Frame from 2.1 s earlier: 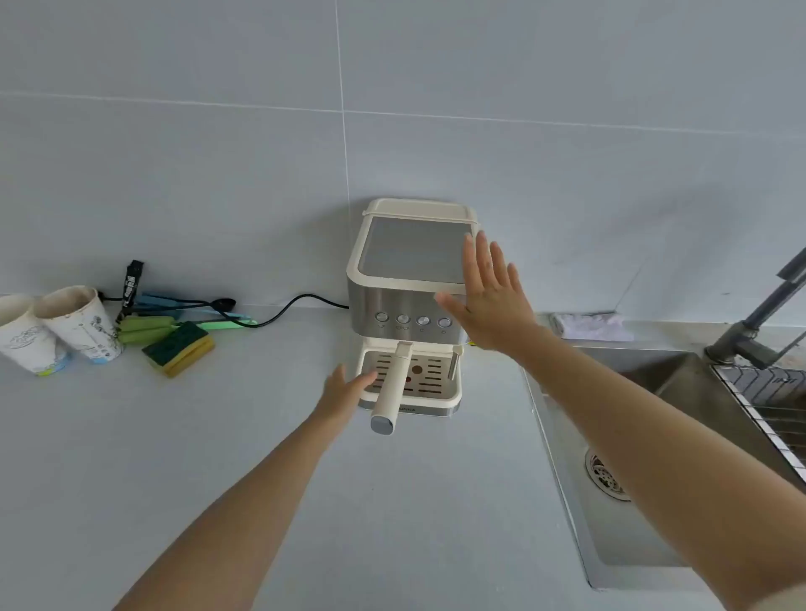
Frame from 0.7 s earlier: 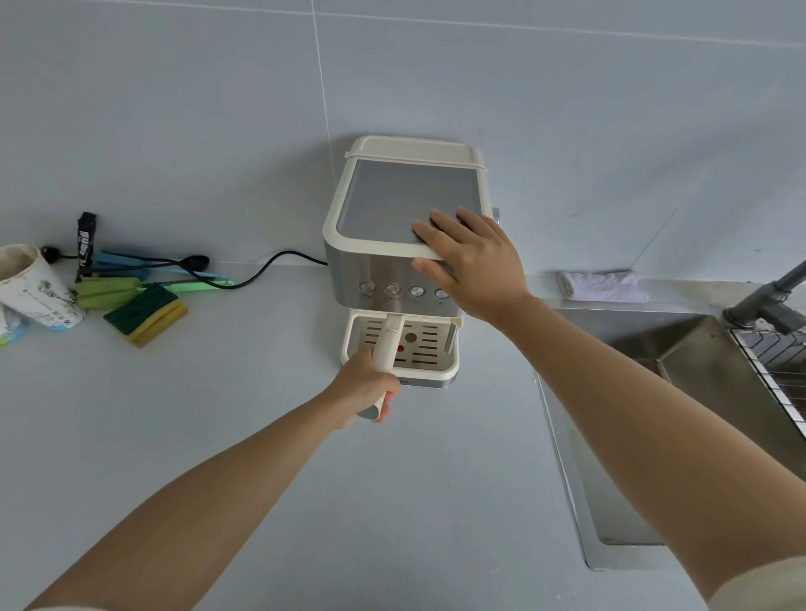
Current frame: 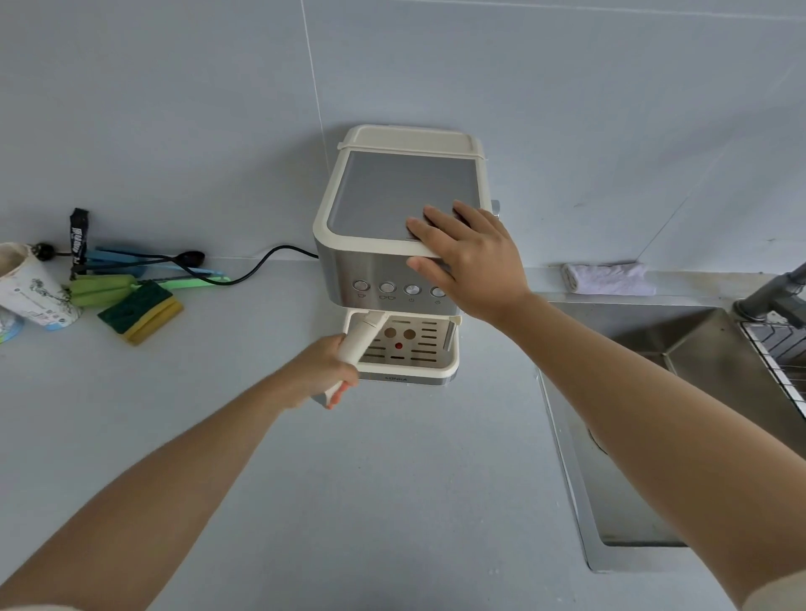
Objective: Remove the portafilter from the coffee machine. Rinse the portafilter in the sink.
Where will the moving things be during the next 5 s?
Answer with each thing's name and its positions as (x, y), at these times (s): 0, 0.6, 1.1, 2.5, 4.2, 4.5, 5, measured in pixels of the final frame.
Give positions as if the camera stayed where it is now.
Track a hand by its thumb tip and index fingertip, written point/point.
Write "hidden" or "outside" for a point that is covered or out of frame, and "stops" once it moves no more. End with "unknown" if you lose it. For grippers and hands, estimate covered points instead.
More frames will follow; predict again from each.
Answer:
portafilter with cream handle: (360, 338) (322, 310) (361, 359) (569, 396) (715, 346) stops
left hand: (352, 381)/(357, 362) (309, 340)/(321, 323) (344, 412)/(343, 401) (539, 445)/(542, 433) (717, 396)/(708, 380) (715, 394)/(703, 376) (717, 395)/(712, 377)
right hand: (410, 253)/(418, 229) (414, 259)/(416, 226) (414, 257)/(415, 221) (690, 362)/(738, 330) outside outside outside

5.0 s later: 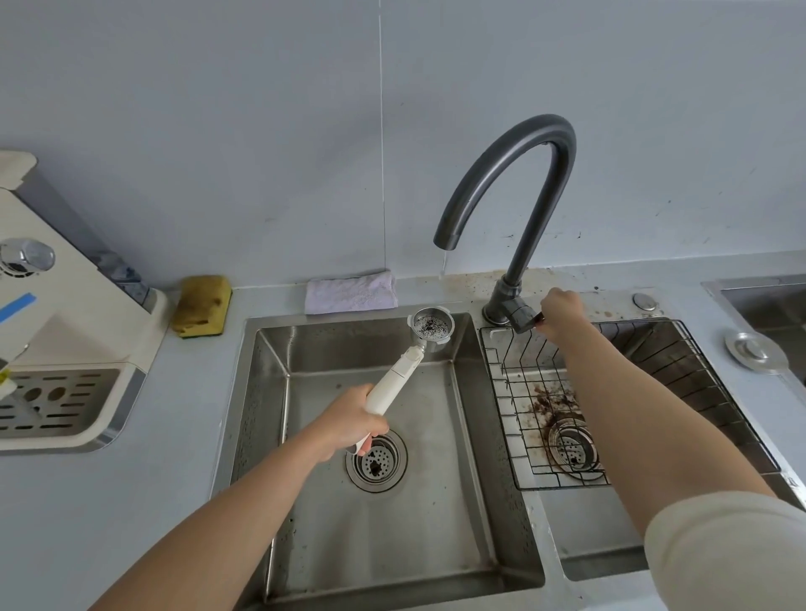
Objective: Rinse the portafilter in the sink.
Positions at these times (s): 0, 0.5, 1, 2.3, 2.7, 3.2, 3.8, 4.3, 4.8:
portafilter with cream handle: (405, 367) (406, 369) (403, 372) (408, 377) (409, 372) (410, 374) (402, 367) (379, 357) (369, 345)
left hand: (383, 429)/(386, 407) (384, 431)/(386, 410) (382, 436)/(383, 416) (404, 435)/(397, 422) (401, 426)/(395, 406) (406, 434)/(399, 414) (389, 424)/(385, 411) (347, 398)/(340, 381) (319, 424)/(318, 399)
right hand: (540, 312)/(542, 315) (550, 299)/(536, 308) (449, 351)/(467, 343) (403, 361)/(407, 352) (406, 359)/(409, 349) (406, 362)/(409, 351) (401, 357)/(401, 351) (381, 349)/(372, 342) (372, 342)/(358, 337)

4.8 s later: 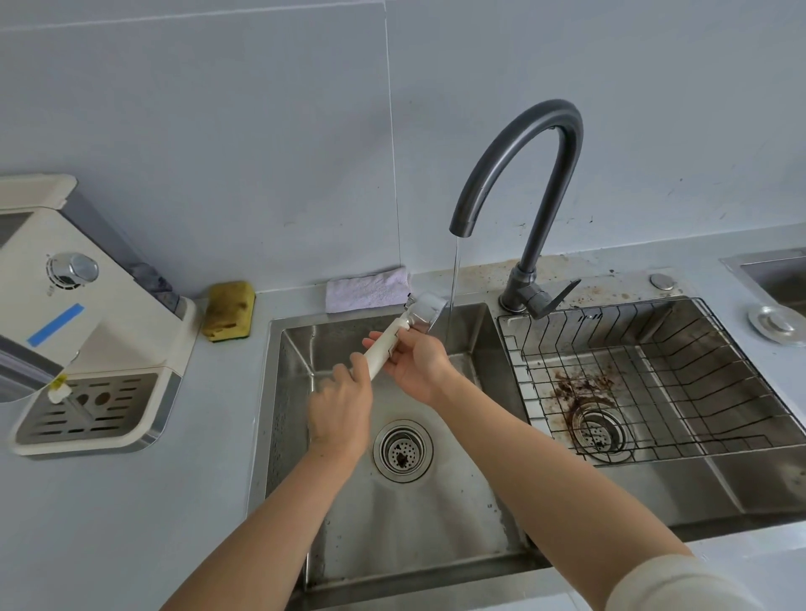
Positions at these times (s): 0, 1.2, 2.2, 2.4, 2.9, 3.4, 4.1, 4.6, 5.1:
portafilter with cream handle: (392, 336) (429, 372) (424, 346) (423, 351) (430, 369) (445, 360) (448, 317) (450, 275) (452, 244)
left hand: (348, 414)/(346, 390) (429, 422)/(437, 397) (420, 393)/(414, 373) (422, 398)/(416, 382) (440, 407)/(427, 390) (451, 407)/(449, 379) (462, 367)/(468, 347) (453, 303)/(469, 309) (452, 259)/(473, 271)
right hand: (394, 334)/(381, 329) (423, 366)/(430, 346) (418, 344)/(422, 332) (416, 347)/(425, 334) (417, 354)/(439, 338) (431, 344)/(445, 331) (433, 296)/(438, 298) (435, 251)/(441, 247) (451, 220)/(440, 211)

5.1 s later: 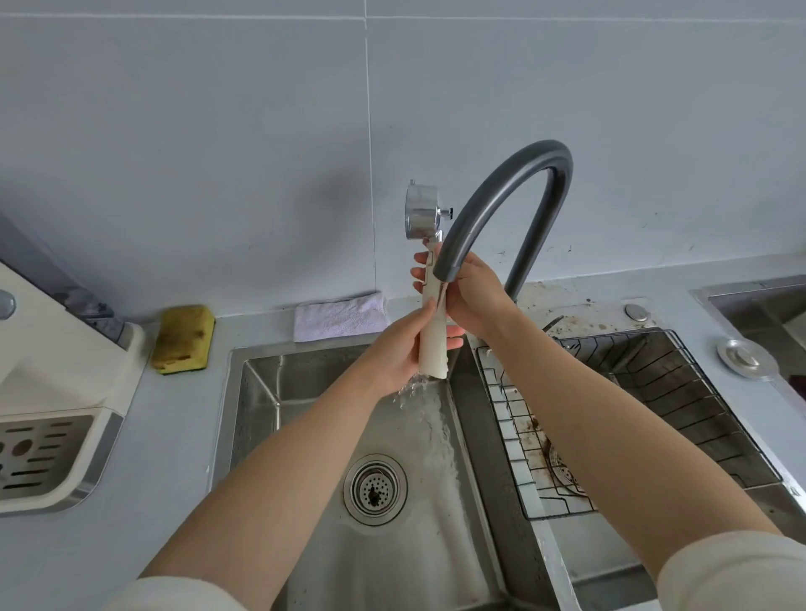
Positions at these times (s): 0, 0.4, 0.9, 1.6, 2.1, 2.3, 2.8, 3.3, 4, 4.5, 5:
portafilter with cream handle: (433, 280) (434, 288) (442, 304) (416, 381) (417, 413) (418, 420) (413, 405) (418, 399) (416, 396) (404, 396) (389, 407)
dark gray faucet lever: (553, 322) (553, 322) (553, 322) (553, 322) (553, 322) (553, 322) (553, 322) (548, 327) (533, 329) (542, 325) (542, 325)
left hand: (433, 298)/(455, 308) (454, 325)/(462, 331) (466, 345)/(463, 349) (427, 434)/(417, 438) (428, 469)/(420, 467) (428, 474)/(420, 477) (419, 465)/(413, 456) (417, 462)/(404, 457) (418, 458)/(406, 456) (406, 461)/(395, 457) (385, 474)/(389, 455)
right hand: (433, 254)/(421, 245) (439, 253)/(422, 243) (447, 263)/(423, 276) (415, 350)/(409, 352) (416, 382)/(413, 376) (417, 389)/(418, 377) (413, 378)/(408, 382) (527, 323)/(529, 329) (520, 303)/(550, 306) (445, 356)/(451, 356) (376, 397)/(383, 397)

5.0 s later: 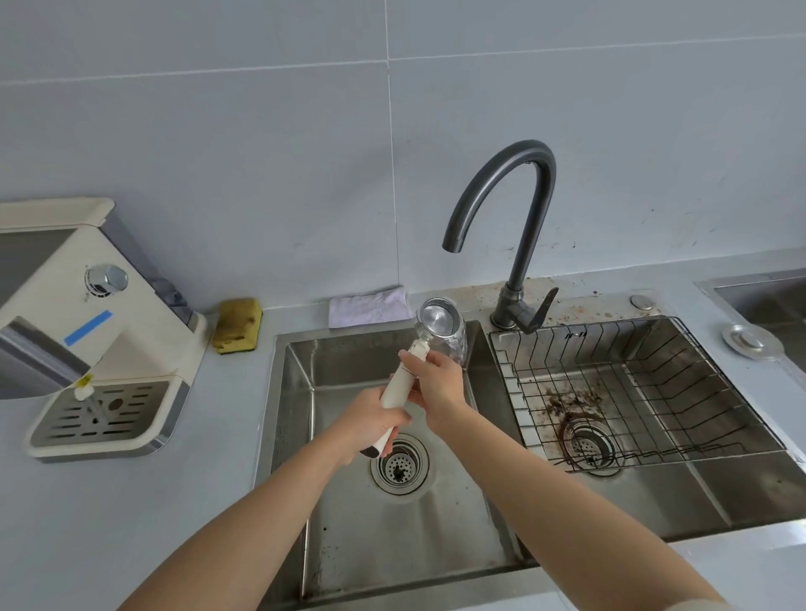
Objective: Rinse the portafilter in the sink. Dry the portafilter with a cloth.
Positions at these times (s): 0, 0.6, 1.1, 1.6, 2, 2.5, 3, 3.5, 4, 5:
portafilter with cream handle: (409, 365) (385, 359) (379, 366) (374, 387) (362, 399) (331, 380) (313, 379) (312, 381) (317, 376) hidden
light purple cloth: (369, 309) (369, 309) (369, 309) (369, 309) (369, 309) (369, 309) (369, 309) (362, 308) (378, 313) (342, 317)
left hand: (406, 418)/(410, 407) (347, 389)/(345, 365) (331, 432)/(333, 405) (358, 435)/(352, 420) (376, 448)/(383, 430) (352, 435)/(337, 427) (336, 424)/(321, 418) (333, 423)/(323, 420) (339, 421)/(331, 416) unknown
right hand: (399, 356)/(404, 357) (379, 349)/(374, 351) (370, 353)/(371, 357) (362, 383)/(366, 385) (348, 396)/(357, 398) (345, 348)/(356, 370) (351, 323)/(338, 305) (358, 322)/(341, 309) (375, 291)/(366, 294) (340, 335)/(333, 313)

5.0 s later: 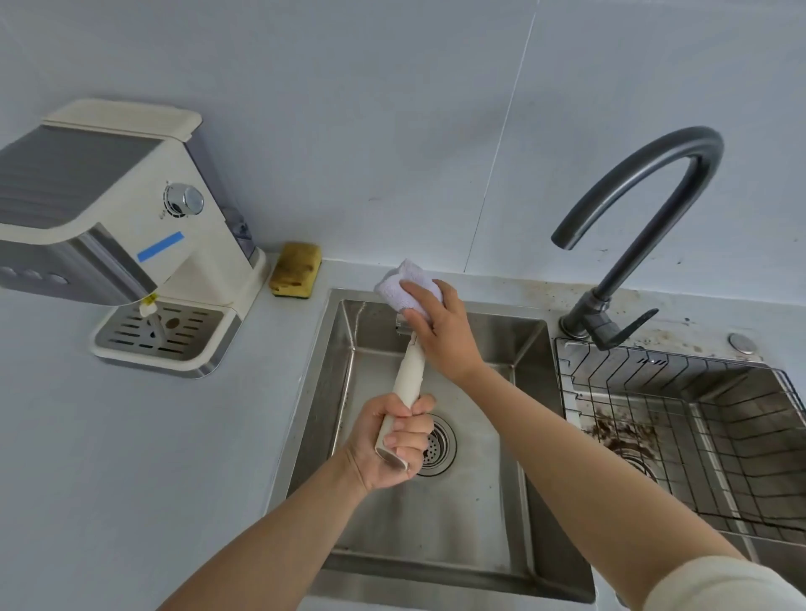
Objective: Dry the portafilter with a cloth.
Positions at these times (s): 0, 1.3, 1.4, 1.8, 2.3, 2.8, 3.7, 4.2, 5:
portafilter with cream handle: hidden (416, 391) (409, 389) (387, 376) (397, 380) (399, 383) (399, 384) (407, 390) (419, 386)
light purple cloth: (408, 289) (479, 353) (486, 349) (489, 330) (439, 337) (452, 353) (445, 367) (477, 364) (414, 348)
right hand: (405, 309)/(401, 283) (432, 328)/(441, 351) (440, 312)/(442, 340) (460, 289)/(459, 313) (440, 325)/(425, 319) (447, 346)/(457, 347) (429, 331)/(425, 339) (433, 341)/(445, 354) (404, 345)/(394, 350)

